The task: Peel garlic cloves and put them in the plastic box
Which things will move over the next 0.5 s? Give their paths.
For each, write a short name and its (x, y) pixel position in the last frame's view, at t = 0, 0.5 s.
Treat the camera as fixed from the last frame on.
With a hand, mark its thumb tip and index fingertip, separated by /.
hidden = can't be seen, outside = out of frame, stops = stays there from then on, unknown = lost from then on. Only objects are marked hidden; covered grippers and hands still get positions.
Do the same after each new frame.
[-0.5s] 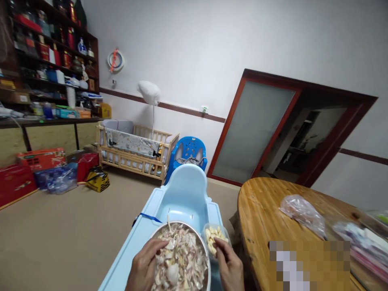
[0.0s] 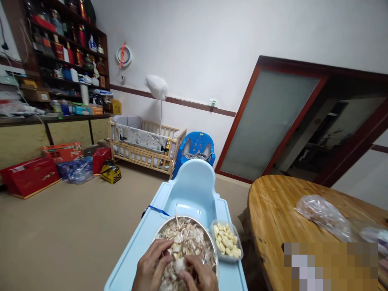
left hand: (170, 252)/(175, 243) (169, 254)/(176, 257)

